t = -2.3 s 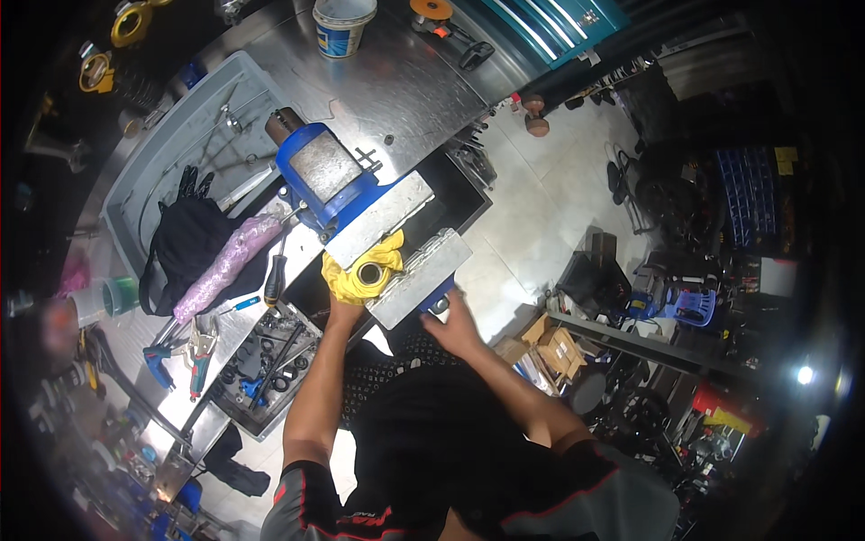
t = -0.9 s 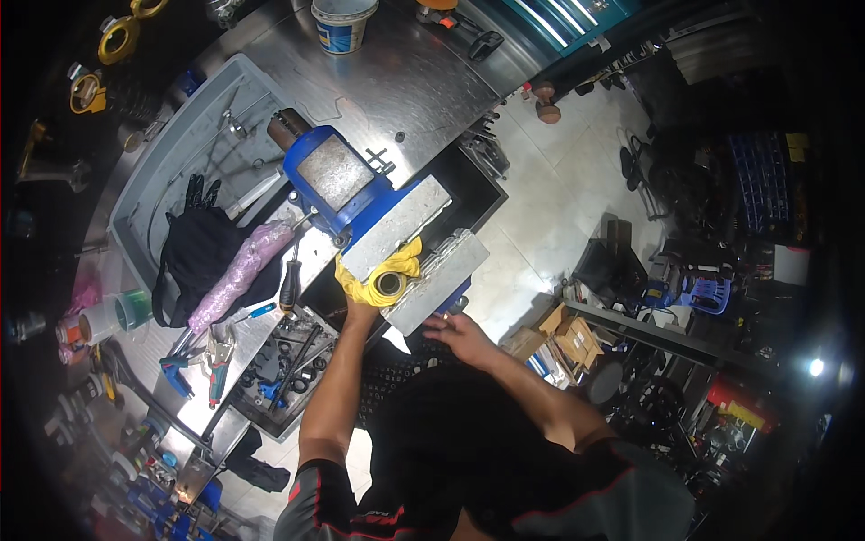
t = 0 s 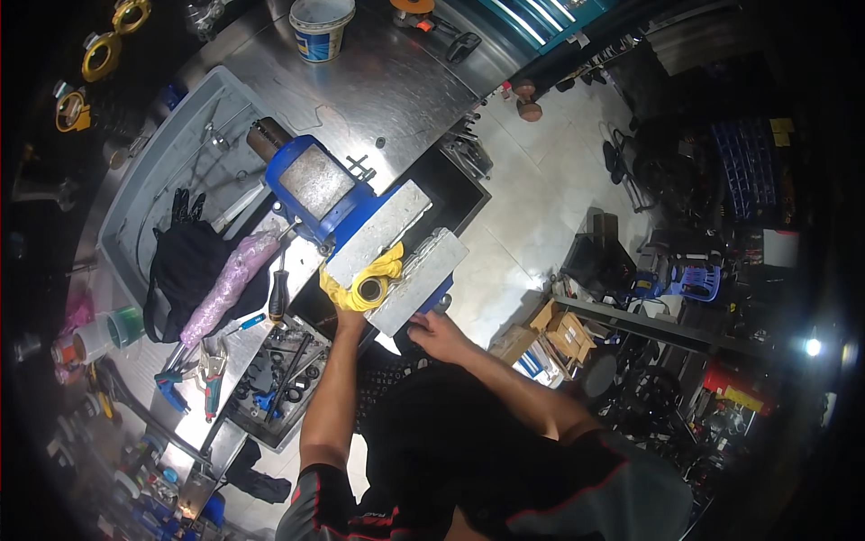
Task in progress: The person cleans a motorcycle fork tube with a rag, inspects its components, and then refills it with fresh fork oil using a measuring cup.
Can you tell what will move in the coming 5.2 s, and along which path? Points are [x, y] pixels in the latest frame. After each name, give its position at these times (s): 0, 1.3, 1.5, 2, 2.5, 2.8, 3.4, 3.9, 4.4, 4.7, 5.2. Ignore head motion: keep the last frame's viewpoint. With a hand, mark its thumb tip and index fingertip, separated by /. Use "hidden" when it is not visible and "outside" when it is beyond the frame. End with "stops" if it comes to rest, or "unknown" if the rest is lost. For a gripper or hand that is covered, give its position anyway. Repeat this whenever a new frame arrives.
steel vise handle: [427, 319] [399, 364] [405, 361] [439, 318] hidden hidden hidden [478, 280] stops
left hand: [368, 284]/[355, 271] [351, 346]/[348, 340] [354, 409]/[385, 408] [513, 356]/[496, 368] [547, 292]/[528, 322] [561, 260]/[545, 292] [564, 222]/[553, 245] [375, 355]/[371, 359] [324, 386]/[321, 388] [297, 368]/[293, 364] [292, 383]/[285, 375]
right hand: [415, 329]/[406, 318] [410, 337]/[394, 354] [409, 334]/[392, 353] [446, 309]/[435, 318] [462, 278]/[462, 302] [433, 287]/[435, 305] [426, 308]/[422, 308] [433, 256]/[423, 247] [463, 273]/[460, 271] [442, 300]/[440, 294] [424, 344]/[422, 336]

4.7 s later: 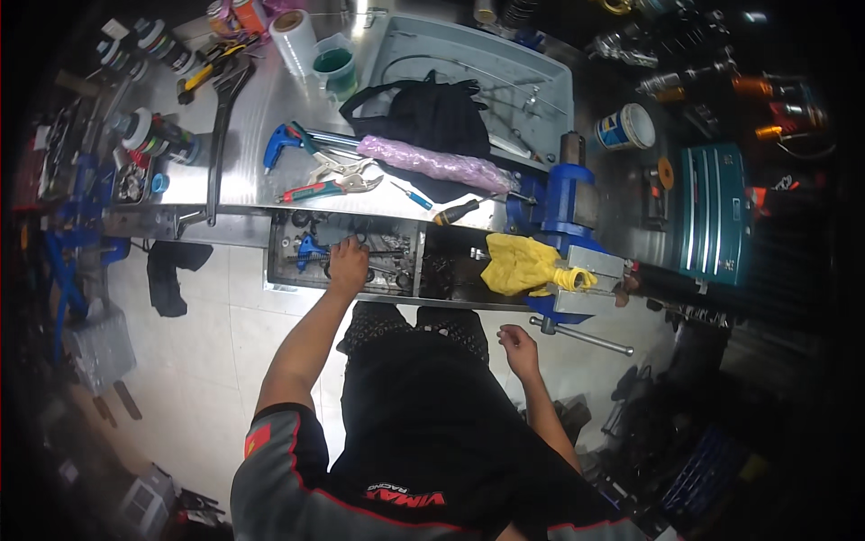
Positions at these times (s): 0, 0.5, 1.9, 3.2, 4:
metal fork tube: [568, 279] [568, 279] [568, 279] [568, 279] [540, 272]
steel vise handle: [584, 337] [584, 337] [584, 337] [584, 337] [517, 328]
left hand: [361, 258]/[360, 253] [357, 262]/[358, 252] [379, 276]/[375, 268] [435, 267]/[430, 262] [499, 267]/[498, 255]
right hand: [503, 335]/[504, 330] [474, 345]/[475, 340] [472, 320]/[474, 315] [475, 325]/[477, 323] [469, 341]/[474, 341]

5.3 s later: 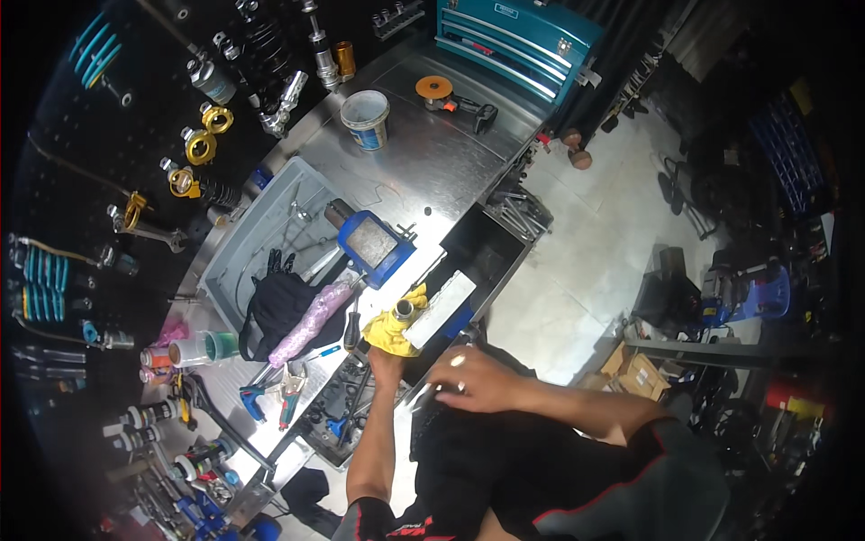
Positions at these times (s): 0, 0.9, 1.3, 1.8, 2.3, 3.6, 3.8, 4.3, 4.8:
metal fork tube: [403, 310] [297, 387] [253, 386] [274, 366] [317, 359] [371, 334] [383, 328] [339, 337] [286, 390]
yellow rag: [392, 326] [210, 370] [238, 374] [251, 367] [275, 360] [294, 337] [298, 343] [299, 387] [337, 363]
steel vise handle: [424, 391] hidden hidden [452, 340] [494, 297] [485, 315] stops
left hand: [404, 339]/[394, 326] [306, 363]/[281, 337] [318, 345]/[289, 327] [319, 347]/[304, 328] [355, 346]/[332, 319] [366, 322]/[358, 300] [375, 331]/[370, 306] [396, 375]/[379, 341] [387, 387]/[352, 374]
right hand: [447, 378]/[443, 365] [396, 379]/[382, 351] [464, 300]/[462, 290] [464, 319]/[458, 331] [488, 298]/[492, 285] [500, 248]/[516, 249] [520, 222]/[528, 224] [500, 235]/[508, 244] [488, 232]/[491, 230]

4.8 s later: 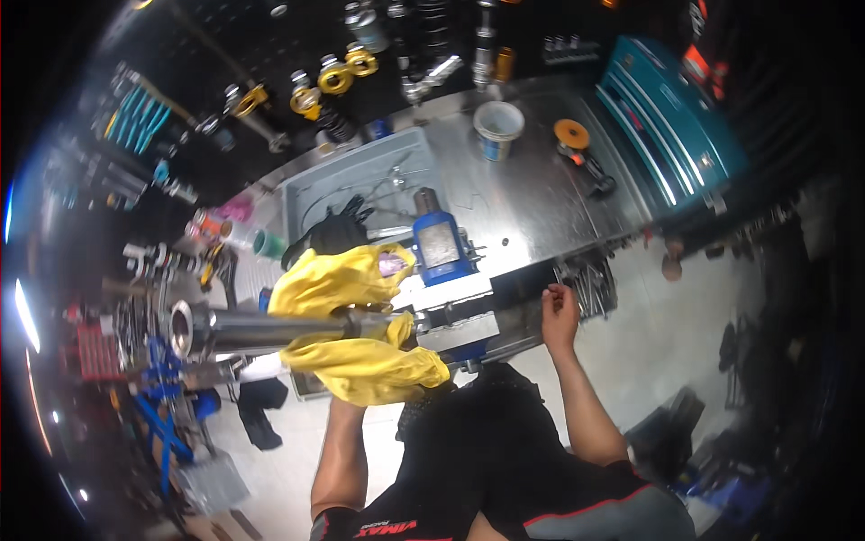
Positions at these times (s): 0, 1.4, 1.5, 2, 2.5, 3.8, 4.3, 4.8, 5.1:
metal fork tube: [291, 329] [343, 327] [351, 328] [416, 323] [398, 305] [367, 354] [374, 365] [376, 375] [375, 376]
yellow rag: [351, 322] [293, 288] stops
clear plastic measuring cup: [268, 245] [268, 245] [268, 245] [272, 242] [250, 242] [262, 427] [254, 431] [241, 428] [252, 441]
left hand: [378, 365]/[358, 337] [297, 307]/[279, 300] [295, 318]/[277, 315] [276, 257]/[271, 261] [239, 263]/[248, 266] [212, 466]/[199, 435] [194, 494]/[182, 450] [180, 498]/[176, 457] [186, 514]/[180, 468]
right hand: [546, 291]/[550, 290] [316, 325]/[335, 311] [335, 328]/[347, 297] [389, 312]/[414, 275] [353, 315]/[369, 284] [367, 370]/[350, 333] [369, 369]/[351, 338] stops

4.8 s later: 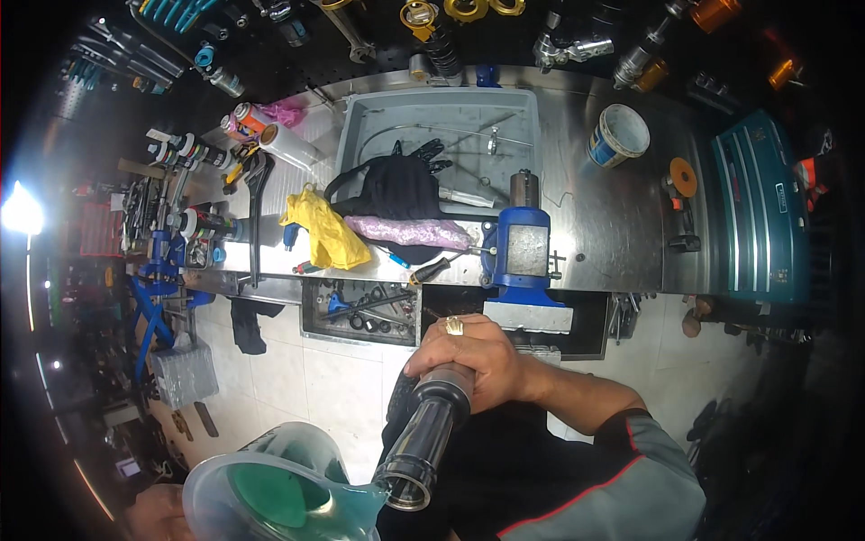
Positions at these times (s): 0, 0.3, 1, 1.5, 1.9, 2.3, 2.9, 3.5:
clear plastic measuring cup: [274, 495] [282, 498] [287, 517] [295, 517] [295, 521] [287, 513] [293, 509] [288, 515]
left hand: [193, 540]/[190, 515] outside/[191, 513] outside outside/[201, 524] outside/[210, 539] outside/[207, 536] outside/[209, 511] outside/[202, 518]

